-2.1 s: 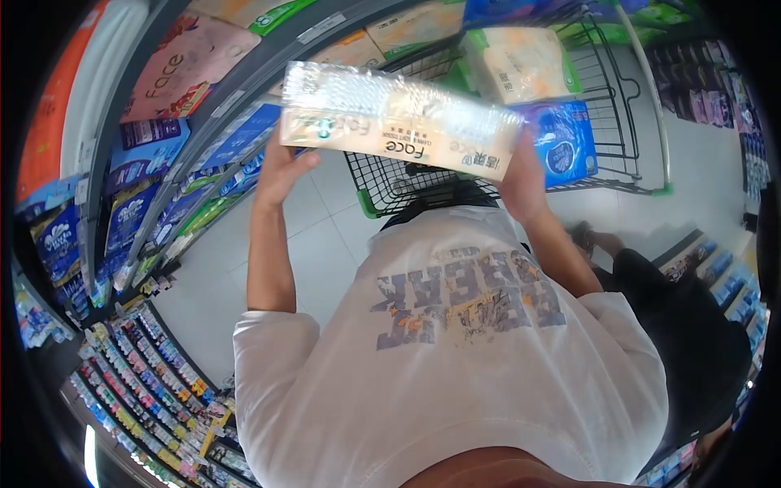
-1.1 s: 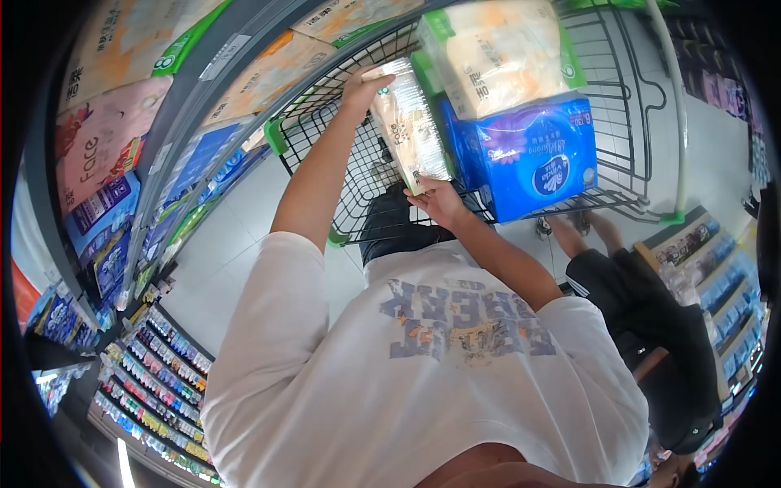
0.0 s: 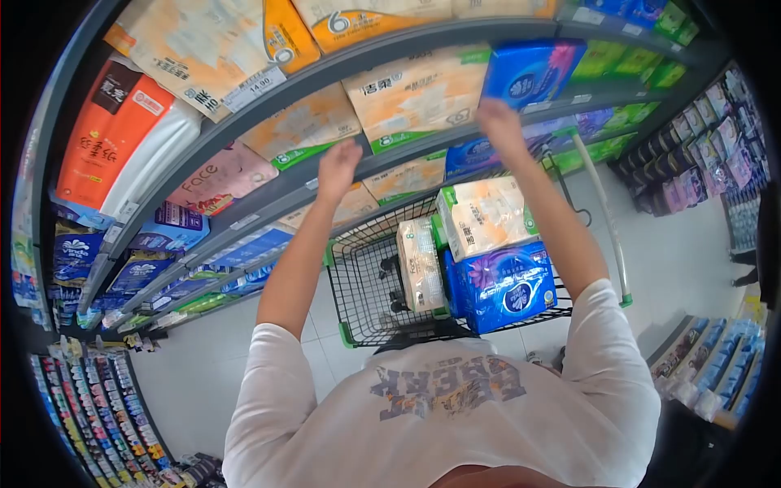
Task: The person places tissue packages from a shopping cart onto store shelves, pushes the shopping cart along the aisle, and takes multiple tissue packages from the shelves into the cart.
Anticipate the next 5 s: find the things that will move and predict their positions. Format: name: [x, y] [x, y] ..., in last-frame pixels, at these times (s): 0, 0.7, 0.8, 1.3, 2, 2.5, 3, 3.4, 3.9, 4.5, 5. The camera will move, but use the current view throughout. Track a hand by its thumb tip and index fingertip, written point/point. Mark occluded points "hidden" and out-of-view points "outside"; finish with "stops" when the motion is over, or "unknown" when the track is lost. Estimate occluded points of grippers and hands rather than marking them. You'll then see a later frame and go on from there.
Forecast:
cream Face tissue pack with green trim: [417, 100] [418, 93] [424, 92] [431, 114] [338, 270] [346, 281] [383, 270] [395, 261] [378, 276] [327, 332] [327, 332]
left hand: [357, 153]/[354, 147] [361, 103]/[357, 100] [367, 116]/[354, 107] [389, 167]/[355, 122] [288, 276]/[286, 251] [331, 227]/[332, 227] [379, 242]/[371, 237] [393, 247]/[381, 229] [388, 326]/[388, 314] [360, 326]/[363, 323] [276, 260]/[278, 251]
right hand: [475, 115]/[479, 107] [474, 80]/[490, 63] [482, 93]/[494, 77] [488, 121]/[487, 104] [422, 276]/[423, 249] [392, 297]/[375, 319] [399, 302]/[389, 314] [399, 302]/[394, 311] [407, 306]/[407, 312] [364, 323]/[364, 324] [334, 243]/[336, 239]

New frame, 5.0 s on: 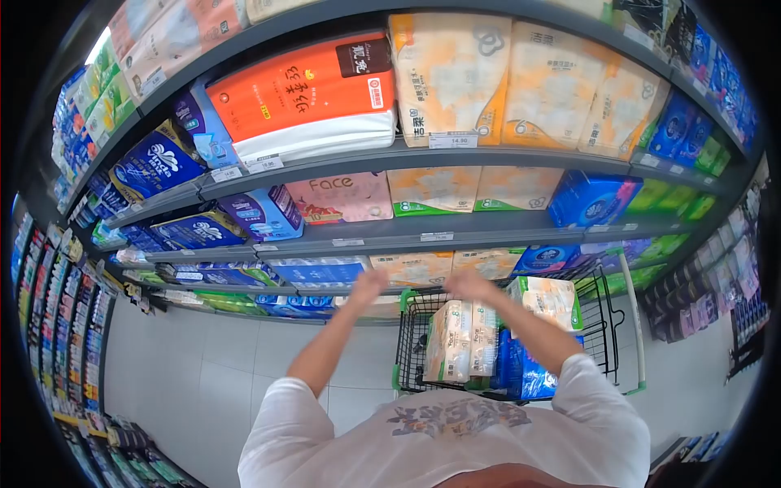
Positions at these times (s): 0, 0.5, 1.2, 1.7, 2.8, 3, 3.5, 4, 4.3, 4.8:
cream Face tissue pack with orange trim: [449, 79] [445, 79] [446, 84] [451, 91] [454, 253] [449, 283] [443, 314] [456, 309] [476, 326] [483, 326]
left hand: [385, 281]/[386, 276] [406, 57]/[391, 24] [411, 67]/[401, 28] [430, 101]/[404, 69] [415, 214]/[412, 197] [421, 242]/[421, 242] [430, 277]/[436, 284] [435, 264]/[439, 278] [457, 281]/[455, 294] [468, 350]/[454, 340]
right hand: [448, 283]/[447, 281] [488, 57]/[493, 25] [508, 74]/[518, 28] [497, 96]/[510, 72] [513, 256]/[512, 219] [488, 299]/[486, 283] [466, 331]/[467, 330] [467, 335]/[492, 318] [506, 292]/[512, 298] [497, 348]/[515, 332]

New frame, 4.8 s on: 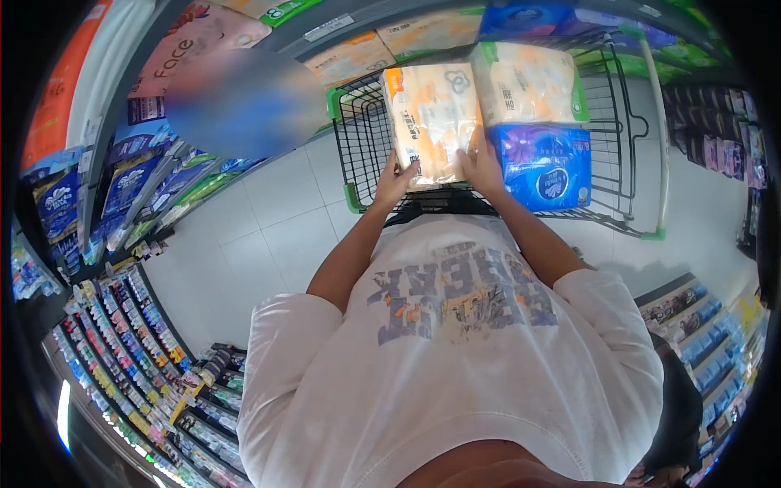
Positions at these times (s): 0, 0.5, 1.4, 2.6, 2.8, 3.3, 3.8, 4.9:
left hand: [418, 164]/[402, 148] [422, 170]/[408, 148] [359, 97]/[356, 88] unknown
right hand: [459, 154]/[484, 127] [459, 157]/[478, 136] [438, 79]/[439, 63] unknown

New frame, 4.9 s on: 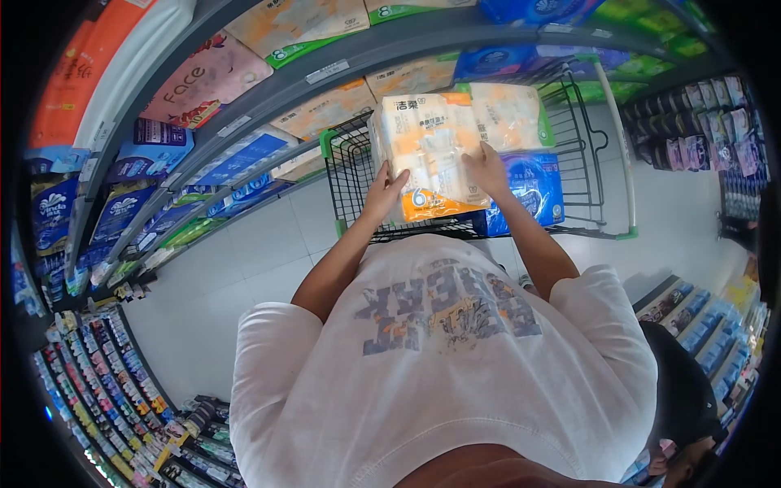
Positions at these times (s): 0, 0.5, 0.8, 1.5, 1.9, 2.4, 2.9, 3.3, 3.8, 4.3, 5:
wire shopping cart with green corners: [478, 165] [478, 165] [471, 168] [475, 164] [455, 183] [395, 236] [321, 271] [281, 278] [215, 322] [177, 347] [145, 325]
left hand: [406, 174]/[389, 164] [401, 172]/[388, 165] [363, 212]/[354, 211] [374, 257]/[365, 246] [371, 271]/[354, 259] [330, 305]/[315, 293] [282, 322]/[265, 311] [297, 352]/[288, 351] [263, 356]/[254, 348] [230, 359]/[231, 360] [195, 356]/[197, 358]
right hand: [465, 157]/[486, 143] [480, 153]/[484, 145] [565, 125]/[574, 118] [608, 123]/[619, 134] [600, 123]/[610, 138] [580, 140]/[593, 151] [495, 167]/[519, 170] [384, 202]/[399, 195] [263, 260]/[271, 250] [195, 278]/[206, 273] [156, 277]/[168, 279]

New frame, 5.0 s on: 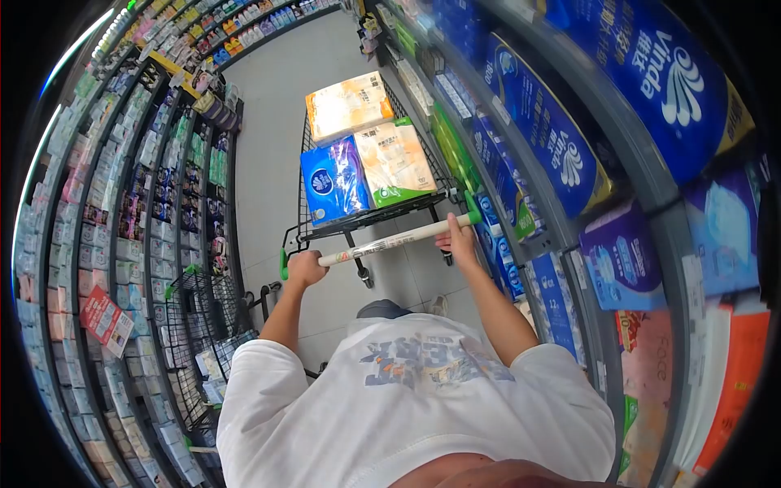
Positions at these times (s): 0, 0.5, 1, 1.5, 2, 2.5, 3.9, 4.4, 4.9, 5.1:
wire shopping cart with green corners: [364, 168] [352, 115] [323, 72] [326, 57] [356, 73] stops
large blue and gold Vinda 2000 toilet roll pack: [653, 73] [653, 73] [653, 73] [653, 73] [653, 73] [639, 68] [636, 61] [631, 56] [541, 41] [478, 32]
left hand: [327, 266]/[322, 263] [315, 208]/[313, 203] [367, 123]/[357, 138] [363, 109]/[352, 124] [408, 65]/[410, 58] outside outside outside outside outside
right hand: [451, 215]/[443, 227] [424, 156]/[423, 174] [404, 115]/[401, 133] [402, 111]/[400, 127] [508, 155]/[509, 158] [670, 104]/[686, 113] [682, 151]/[701, 153] [701, 193]/[724, 187] [681, 169]/[721, 182] [630, 100]/[673, 107]

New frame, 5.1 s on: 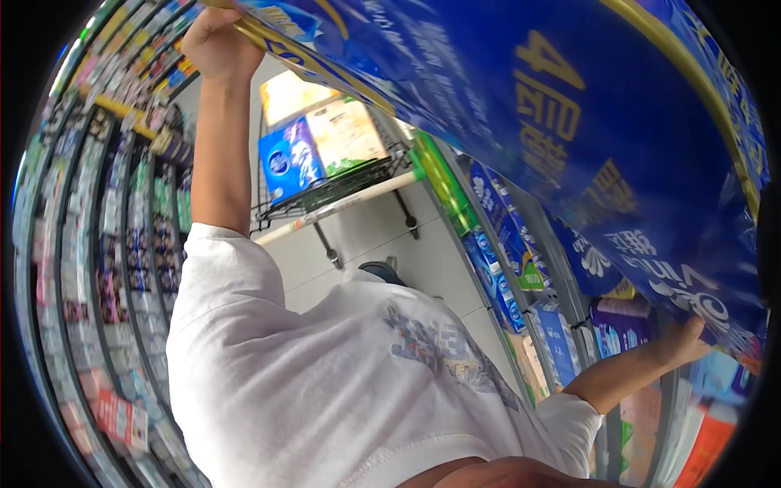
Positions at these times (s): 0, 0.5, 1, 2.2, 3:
large blue and gold Vinda 2000 toilet roll pack: [537, 128] [318, 84] [295, 135] [328, 121] [328, 121]
left hand: [214, 22]/outside [165, 131]/[169, 109] [214, 159]/[219, 155] [298, 90]/[300, 89] [508, 104]/[511, 81]
right hand: [698, 320]/[727, 301] [436, 65]/[469, 41] [343, 90]/[355, 91] [386, 126]/[399, 116] [601, 294]/[615, 306]

